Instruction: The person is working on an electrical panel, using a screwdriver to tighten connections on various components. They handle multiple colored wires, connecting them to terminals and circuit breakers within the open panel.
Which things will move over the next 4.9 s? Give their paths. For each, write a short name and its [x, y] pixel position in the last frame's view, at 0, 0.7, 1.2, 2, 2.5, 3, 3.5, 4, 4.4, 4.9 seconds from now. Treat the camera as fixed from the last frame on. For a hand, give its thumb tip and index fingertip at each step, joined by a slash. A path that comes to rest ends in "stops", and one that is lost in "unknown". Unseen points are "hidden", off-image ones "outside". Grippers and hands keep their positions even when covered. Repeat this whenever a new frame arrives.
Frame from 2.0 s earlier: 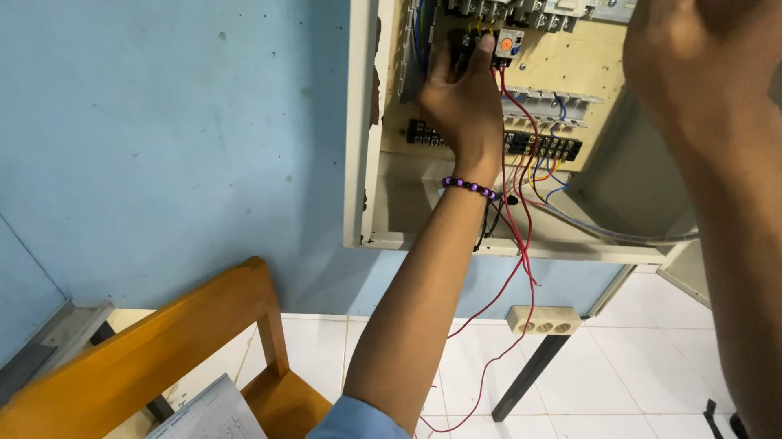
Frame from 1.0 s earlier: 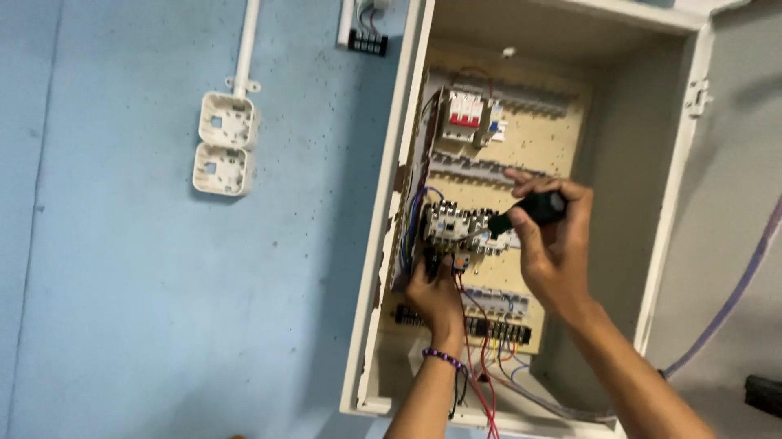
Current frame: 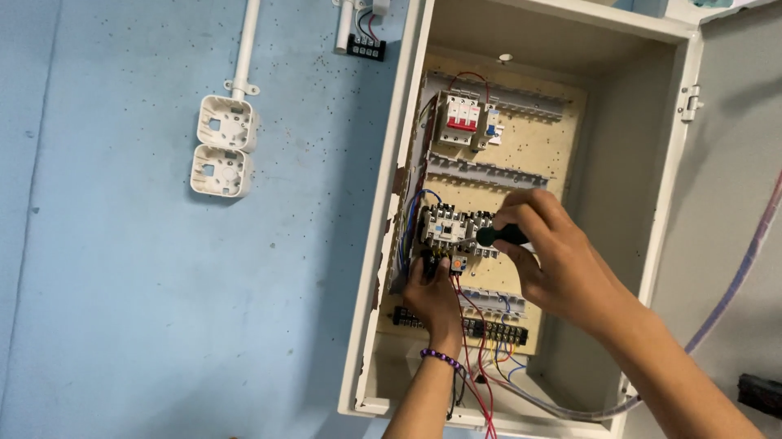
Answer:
green-handled screwdriver: [491, 237] [471, 247] [475, 251] [487, 250] [475, 256] [475, 259] [482, 261] [484, 262] [508, 257] [480, 256]
right hand: [492, 245]/[497, 223] [460, 262]/[484, 249] [502, 280]/[491, 259] [501, 274]/[502, 247] [474, 276]/[485, 249] [475, 275]/[490, 251] [508, 276]/[496, 255] [514, 280]/[493, 256] [523, 252]/[547, 247] [483, 261]/[499, 245]

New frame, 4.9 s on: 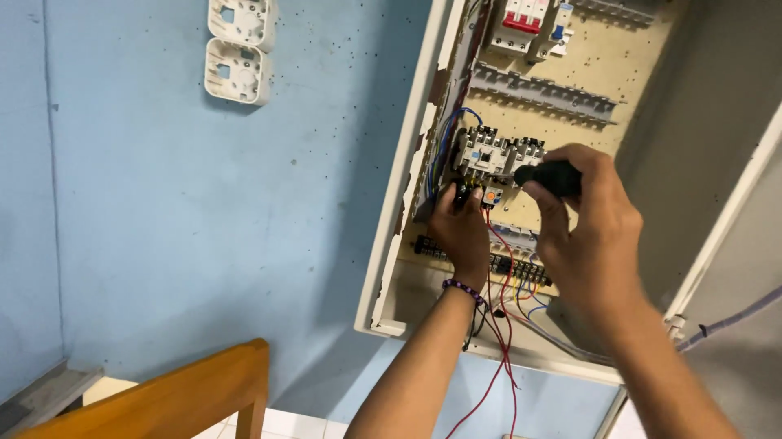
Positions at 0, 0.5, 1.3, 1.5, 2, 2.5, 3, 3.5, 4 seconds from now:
green-handled screwdriver: [533, 177] [532, 187] [538, 197] [544, 194] [544, 191] [543, 194] [519, 177] [509, 180] [516, 184]
right hand: [535, 184]/[559, 164] [529, 199]/[563, 172] [542, 208]/[579, 198] [551, 202]/[603, 195] [549, 198]/[590, 185] [549, 196]/[593, 189] [500, 189]/[551, 151] [492, 198]/[524, 175] [512, 208]/[533, 181]

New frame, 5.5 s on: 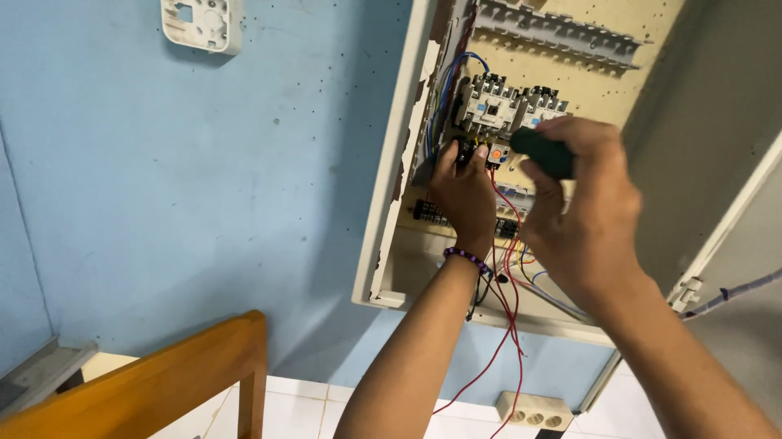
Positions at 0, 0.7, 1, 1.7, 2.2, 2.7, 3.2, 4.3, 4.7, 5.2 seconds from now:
green-handled screwdriver: [532, 144] [539, 139] [554, 157] [537, 139] [532, 135] [500, 137] [515, 125] [537, 131] [526, 130] [538, 141]
right hand: [538, 163]/[555, 132] [557, 140]/[577, 122] [572, 169]/[620, 155] [555, 139]/[595, 119] [545, 144]/[566, 121] [502, 157]/[507, 119] [528, 141]/[529, 99] [552, 130]/[572, 108] [562, 145]/[540, 110] [566, 144]/[587, 129]

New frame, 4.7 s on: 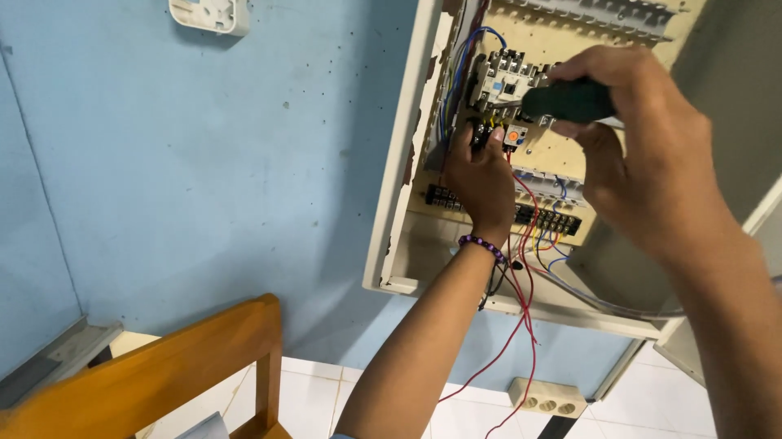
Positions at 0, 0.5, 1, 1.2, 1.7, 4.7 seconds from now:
green-handled screwdriver: [547, 102] [560, 114] [578, 115] [641, 137] [582, 189] outside
long red wire: [516, 290] [516, 290] [516, 290] [516, 290] [516, 290] [501, 302]
left hand: [498, 131]/[471, 123] [497, 132]/[469, 121] [498, 195]/[483, 173] [460, 240]/[465, 219] [411, 190]/[376, 137] [516, 245]/[505, 258]
right hand: [586, 119]/[564, 79] [591, 117]/[616, 99] [591, 131]/[633, 97] [681, 112]/[759, 86] [550, 205]/[551, 195] outside

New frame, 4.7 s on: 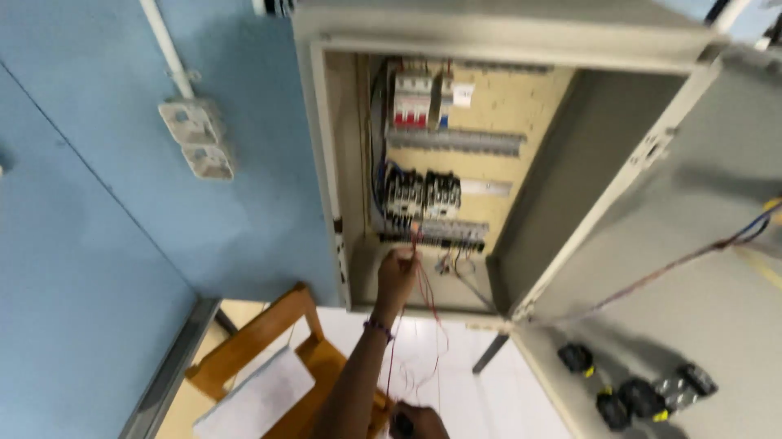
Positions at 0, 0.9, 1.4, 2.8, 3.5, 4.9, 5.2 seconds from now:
green-handled screwdriver: [402, 424] [450, 260] [454, 265] [434, 257] [430, 209] stops
long red wire: [404, 293] [419, 232] [432, 238] [416, 250] [411, 249] [394, 248] [396, 255]
left hand: [418, 253]/[415, 256] [408, 213]/[412, 213] [437, 218]/[427, 219] [423, 220]/[420, 215] [403, 196]/[399, 194] [404, 198]/[399, 195] [397, 199]/[392, 196]
right hand: [393, 429]/[394, 424] [428, 243]/[429, 230] [431, 219]/[435, 225] [421, 222]/[421, 218] [422, 202]/[425, 203] [419, 200]/[430, 201] [416, 201]/[429, 194]

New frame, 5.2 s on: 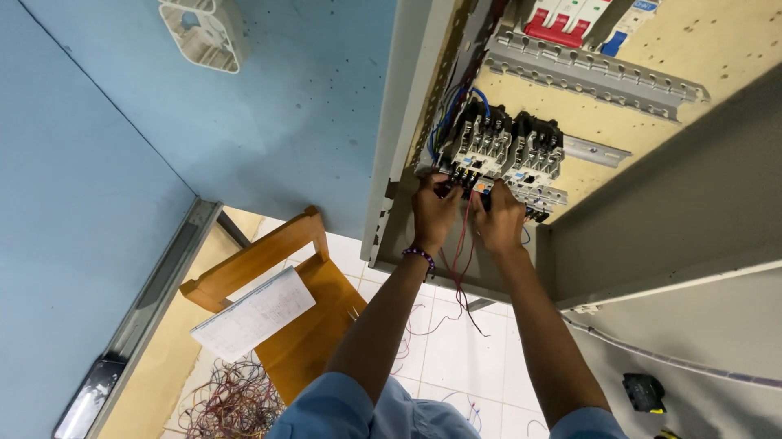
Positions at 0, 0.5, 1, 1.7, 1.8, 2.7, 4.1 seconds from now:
green-handled screwdriver: [485, 201] [491, 197] [490, 195] [493, 189] [494, 185] [545, 251] [535, 74]
long red wire: [448, 266] [451, 266] [447, 269] [454, 260] [455, 254] [444, 244] [482, 76]
left hand: [454, 186]/[447, 180] [453, 184]/[450, 183] [460, 186]/[451, 182] [464, 187]/[464, 184] [463, 185]/[467, 180] [434, 167]/[444, 174] [478, 93]/[476, 72]
right hand: [472, 190]/[489, 186] [475, 192]/[490, 179] [478, 193]/[494, 174] [469, 193]/[492, 179] [476, 196]/[497, 185] [524, 222]/[528, 227] [507, 69]/[498, 64]

